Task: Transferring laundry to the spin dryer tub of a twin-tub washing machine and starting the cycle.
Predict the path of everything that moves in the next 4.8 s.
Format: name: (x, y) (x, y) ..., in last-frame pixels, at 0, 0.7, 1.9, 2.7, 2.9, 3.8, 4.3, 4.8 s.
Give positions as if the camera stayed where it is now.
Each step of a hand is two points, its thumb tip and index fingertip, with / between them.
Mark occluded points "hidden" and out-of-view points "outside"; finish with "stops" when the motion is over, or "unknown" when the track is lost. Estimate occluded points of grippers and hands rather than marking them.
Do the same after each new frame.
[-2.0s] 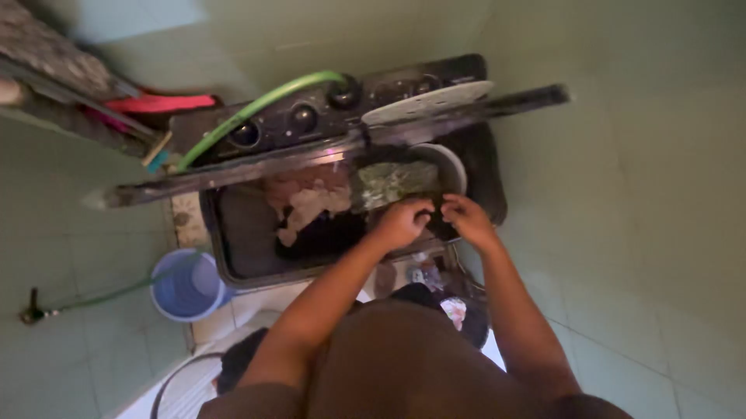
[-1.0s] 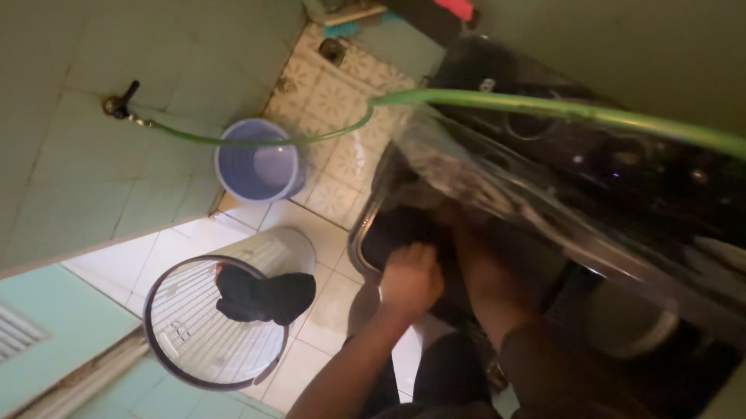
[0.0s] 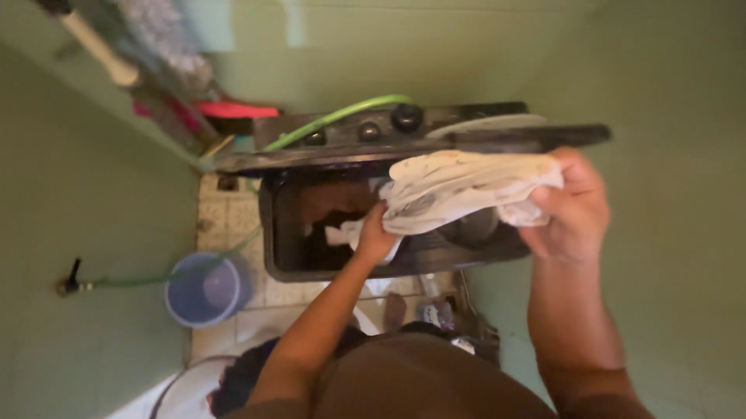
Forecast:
white garment: (455, 190) (581, 193) (445, 210) (450, 222) (517, 203) (455, 204) hidden hidden
black garment with light blue patch: (361, 238) (361, 238) (361, 238) (361, 238) (361, 238) (361, 238) (339, 239) (331, 230)
left hand: (402, 229)/(384, 200) (566, 147)/(606, 122) (417, 217)/(405, 210) (495, 203)/(496, 202) (498, 191)/(500, 186) (328, 235)/(325, 230) (317, 246)/(313, 244) (317, 245)/(312, 245)
right hand: (545, 191)/(543, 171) (688, 186)/(706, 171) (475, 237)/(479, 227) (491, 213)/(487, 204) (574, 183)/(571, 183) (388, 218)/(384, 209) (336, 237)/(335, 234) (346, 231)/(345, 222)

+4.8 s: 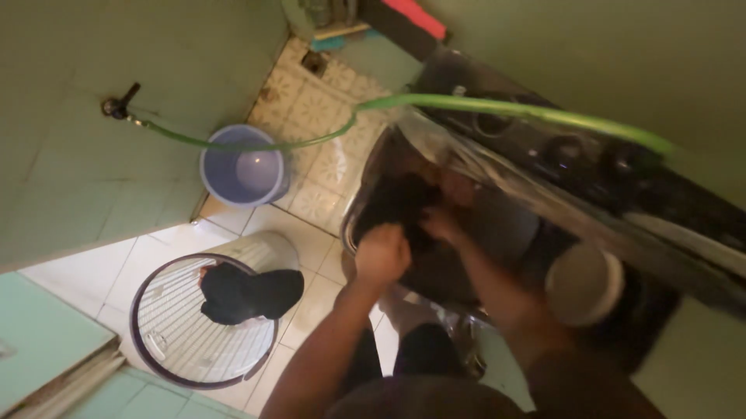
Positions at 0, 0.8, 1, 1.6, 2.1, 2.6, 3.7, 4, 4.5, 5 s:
black garment with light blue patch: (408, 207) (685, 368) (662, 365) (679, 372) (574, 287) hidden hidden hidden hidden hidden
navy blue garment: hidden hidden hidden hidden hidden hidden (547, 288) outside outside (586, 303)
left hand: (403, 242)/(399, 238) (612, 336)/(626, 318) (670, 378)/(686, 371) (711, 379)/outside (485, 279)/(490, 265) (398, 263)/(394, 258) (478, 263)/(476, 254) (614, 340)/(635, 320) (725, 373)/(719, 355) (473, 260)/(473, 248)
right hand: (422, 217)/(424, 204) outside (680, 404)/(723, 375) (667, 364)/(666, 369) (573, 308)/(584, 298) (407, 223)/(408, 214) (584, 355)/(594, 318) outside outside (558, 328)/(565, 310)

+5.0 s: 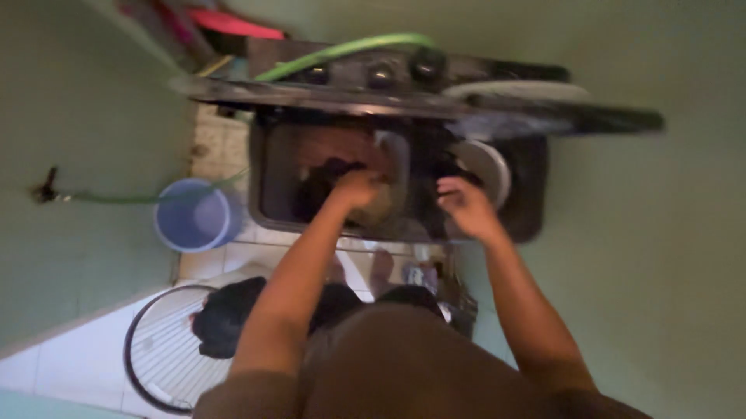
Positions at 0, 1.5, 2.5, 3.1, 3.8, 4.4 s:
cream and brown shirt: (373, 207) (356, 183) (516, 206) (563, 189) (555, 165) (461, 178)
left hand: (375, 187)/(376, 180) (326, 206)/(314, 175) (528, 201)/(526, 186) (542, 149)/(569, 127) (571, 132)/(557, 118) (376, 192)/(368, 180)
right hand: (442, 201)/(441, 185) (396, 199)/(410, 191) (545, 212)/(571, 193) (670, 190)/(702, 166) (653, 166)/(676, 156) (477, 206)/(474, 191)

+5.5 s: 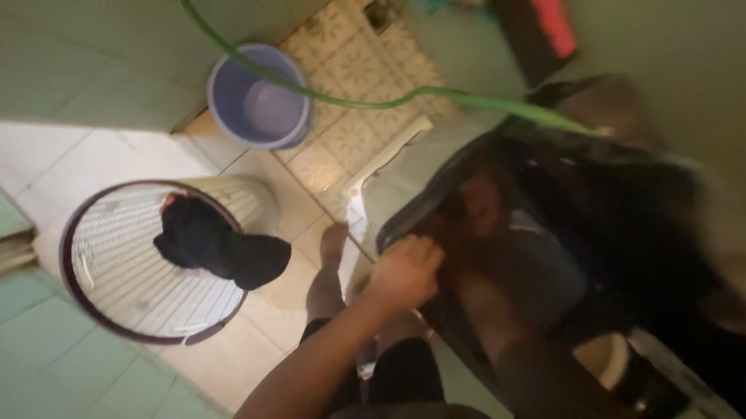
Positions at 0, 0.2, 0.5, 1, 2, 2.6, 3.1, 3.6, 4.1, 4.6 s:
long dark brown garment: (441, 262) (440, 227) (500, 261) outside (441, 217) (441, 217) (441, 217) (441, 217) (418, 216) (444, 210)
left hand: (432, 276)/(433, 263) (429, 265)/(431, 255) (440, 277)/(464, 236) outside (483, 317)/(494, 300) (583, 395)/(589, 386) (467, 304)/(473, 296) (455, 278)/(455, 269) (449, 274)/(446, 267) (448, 245)/(445, 243)
right hand: (425, 236)/(423, 226) (449, 250)/(449, 237) (572, 339)/(580, 313) outside (507, 374)/(506, 356) outside (504, 317)/(503, 306) (476, 189)/(474, 184) (450, 165)/(447, 163) (492, 232)/(495, 229)

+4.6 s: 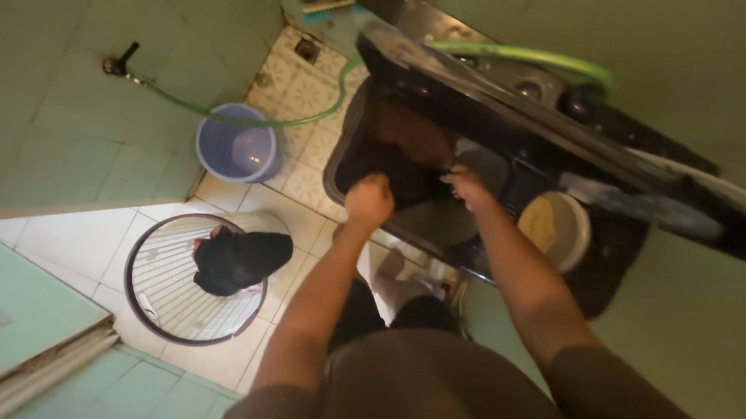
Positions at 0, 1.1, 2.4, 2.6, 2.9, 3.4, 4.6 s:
white perforated spin cover disc: (688, 180) (688, 180) outside outside (714, 382) (567, 250) (546, 245)
clear round inner lid: (624, 201) (624, 201) (569, 246) (578, 245) (652, 226) (669, 221) (669, 221)
dark spin tub lid: (659, 200) (659, 214) (731, 227) stops
left hand: (386, 187)/(384, 187) (554, 248)/(552, 232) (535, 313)/(565, 294) (542, 302)/(574, 288) (628, 231)/(644, 221) (523, 266)/(530, 249) (534, 262)/(563, 239)
right hand: (442, 177)/(447, 176) outside outside outside outside (593, 293)/(624, 286) (526, 239)/(523, 241)

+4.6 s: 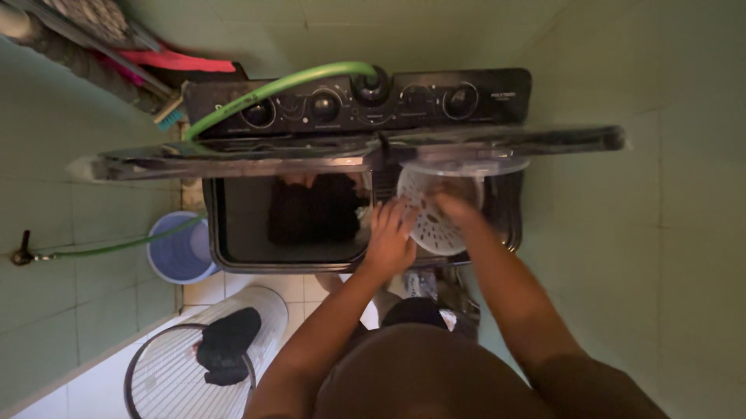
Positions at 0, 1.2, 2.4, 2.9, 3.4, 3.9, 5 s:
dark spin tub lid: (501, 143) (501, 143) (483, 225) (447, 230) (449, 224) stops
black spin timer knob: (460, 101) (460, 101) (460, 101) (460, 101) (460, 101) (466, 121) (463, 118)
left hand: (411, 239)/(418, 208) (418, 241)/(413, 211) (407, 264)/(415, 248) (394, 241)/(386, 219) (419, 255)/(406, 223) stops
right hand: (423, 210)/(427, 211) (436, 162)/(435, 159) (497, 252)/(497, 238) (461, 298)/(451, 279) (468, 153)/(474, 136) (454, 140)/(473, 118) (472, 138)/(491, 110)

